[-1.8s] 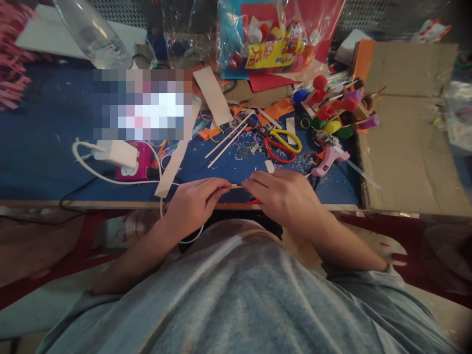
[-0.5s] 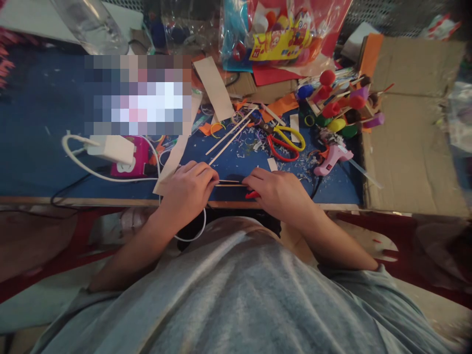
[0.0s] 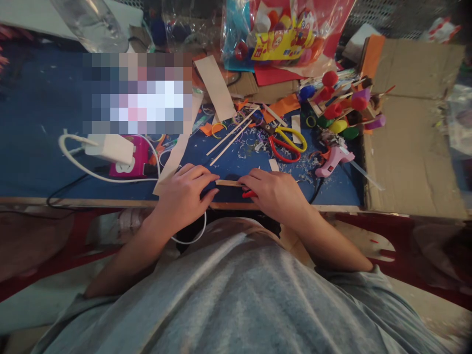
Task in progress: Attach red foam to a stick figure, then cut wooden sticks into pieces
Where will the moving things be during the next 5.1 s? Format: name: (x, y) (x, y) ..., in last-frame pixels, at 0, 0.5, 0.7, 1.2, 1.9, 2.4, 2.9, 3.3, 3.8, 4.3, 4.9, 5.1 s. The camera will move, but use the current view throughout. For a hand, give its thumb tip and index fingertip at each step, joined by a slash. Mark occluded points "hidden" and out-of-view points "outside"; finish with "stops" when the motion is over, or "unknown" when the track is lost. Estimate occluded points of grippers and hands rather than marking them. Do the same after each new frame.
red and black utility knife: (250, 195) (250, 195) (250, 195) (250, 195) (250, 195) (251, 195) (267, 197) (283, 199) (265, 209) (273, 186) (251, 186) (250, 187)
left hand: (214, 186)/(218, 180) (214, 184)/(218, 183) (215, 184)/(218, 184) (211, 184)/(218, 183) (208, 183)/(217, 183) (226, 208)/(228, 190) (227, 204)/(230, 186) (229, 205)/(231, 186) (229, 205)/(231, 186) (228, 206)/(233, 186) (223, 208)/(230, 187) (207, 201)/(214, 185)

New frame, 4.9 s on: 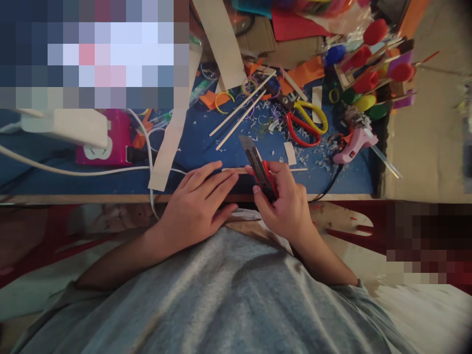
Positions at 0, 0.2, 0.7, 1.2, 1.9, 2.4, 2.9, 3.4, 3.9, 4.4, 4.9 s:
red and black utility knife: (260, 174) (260, 174) (260, 174) (284, 171) (269, 200) (268, 204) (267, 203) (267, 206) (264, 208) stops
long thin wooden stick: (294, 170) (294, 170) (294, 170) (294, 170) (271, 171) (270, 172) stops
short flat wooden stick: (234, 170) (234, 171) (235, 171) (243, 170) (246, 169) stops
left hand: (232, 201)/(240, 177) (213, 193)/(221, 174) (235, 206)/(237, 183) (242, 207)/(243, 175) (248, 201)/(246, 171) (248, 202)/(247, 171) (248, 200)/(246, 171) (247, 199)/(247, 171) (249, 200)/(247, 171) (243, 195)/(248, 172) (244, 194)/(247, 171)
right hand: (256, 188)/(256, 170) (257, 189)/(256, 171) (258, 189)/(255, 171) (269, 191)/(286, 150) (269, 209)/(261, 174) (262, 214)/(257, 175) (264, 213)/(257, 171) (258, 209)/(255, 174) (258, 212)/(255, 175) (255, 207)/(253, 173) (259, 205)/(254, 173)

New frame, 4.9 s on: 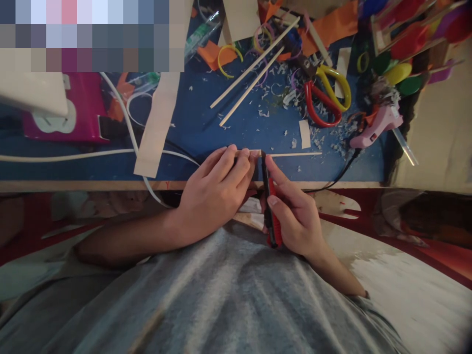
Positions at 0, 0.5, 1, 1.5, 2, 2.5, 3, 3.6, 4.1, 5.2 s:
right hand: (267, 194)/(261, 157) (267, 192)/(264, 153) (268, 192)/(264, 158) (265, 196)/(259, 159) (266, 194)/(260, 159) (265, 191)/(263, 153) (264, 193)/(262, 155) (265, 196)/(263, 158) (268, 185)/(262, 149) (268, 184)/(262, 150)

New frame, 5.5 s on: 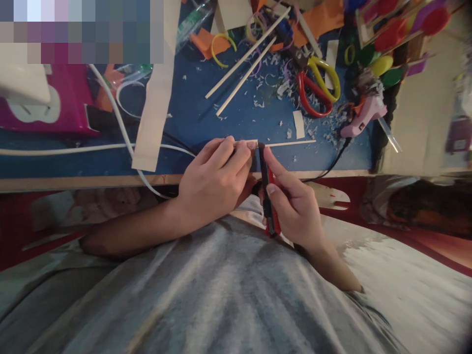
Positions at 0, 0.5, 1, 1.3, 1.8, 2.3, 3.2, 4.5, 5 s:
red and black utility knife: (268, 190) (267, 192) (268, 188) (267, 184) (273, 183) (269, 183) (267, 183) (265, 183) (264, 179)

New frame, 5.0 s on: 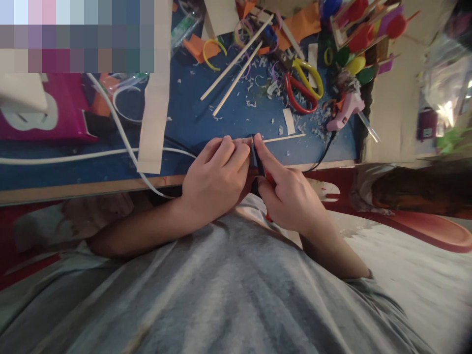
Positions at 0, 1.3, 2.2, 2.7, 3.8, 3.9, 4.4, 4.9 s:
red and black utility knife: (262, 174) (261, 170) (260, 169) (257, 161) (316, 126) (315, 125) (296, 133) (293, 142)
long thin wooden stick: (268, 140) (271, 140) (271, 140) (270, 138) (274, 132) (270, 119) (266, 122) (267, 127)
short flat wooden stick: (244, 140) (245, 140) (245, 139) (243, 138) (246, 129) (244, 123) (230, 121) (230, 121)
left hand: (247, 166)/(249, 142) (249, 166)/(249, 145) (251, 170)/(250, 142) (250, 172)/(249, 141) (250, 132)/(246, 137) (246, 127)/(243, 134) (243, 135)/(241, 137) (244, 139)/(242, 140)
right hand: (263, 180)/(254, 137) (264, 183)/(256, 134) (266, 184)/(257, 139) (262, 175)/(253, 129) (314, 134)/(293, 114) (313, 136)/(295, 114) (293, 141)/(281, 100) (291, 149)/(274, 112)

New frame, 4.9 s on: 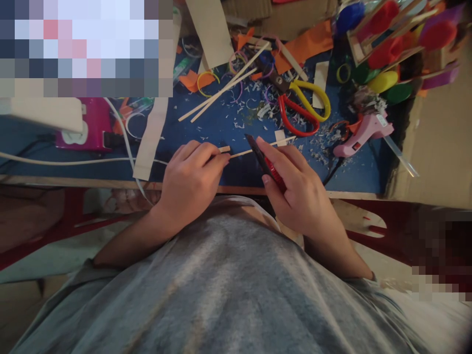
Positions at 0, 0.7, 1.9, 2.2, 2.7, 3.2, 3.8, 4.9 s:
red and black utility knife: (270, 169) (278, 165) (252, 172) (249, 172) (241, 171) (237, 169) (235, 171) (232, 169)
long thin wooden stick: (251, 150) (241, 143) (241, 135) stops
left hand: (224, 161)/(227, 159) (202, 155)/(212, 156) (213, 153)/(221, 154) (213, 154)/(222, 154) (213, 153)/(220, 157) (214, 154)/(221, 161) stops
right hand: (269, 176)/(252, 139) (279, 176)/(267, 134) (253, 177)/(230, 144) (250, 177)/(227, 145) (247, 178)/(225, 144) (247, 181)/(224, 147) (246, 181)/(221, 147) (244, 179)/(220, 149)

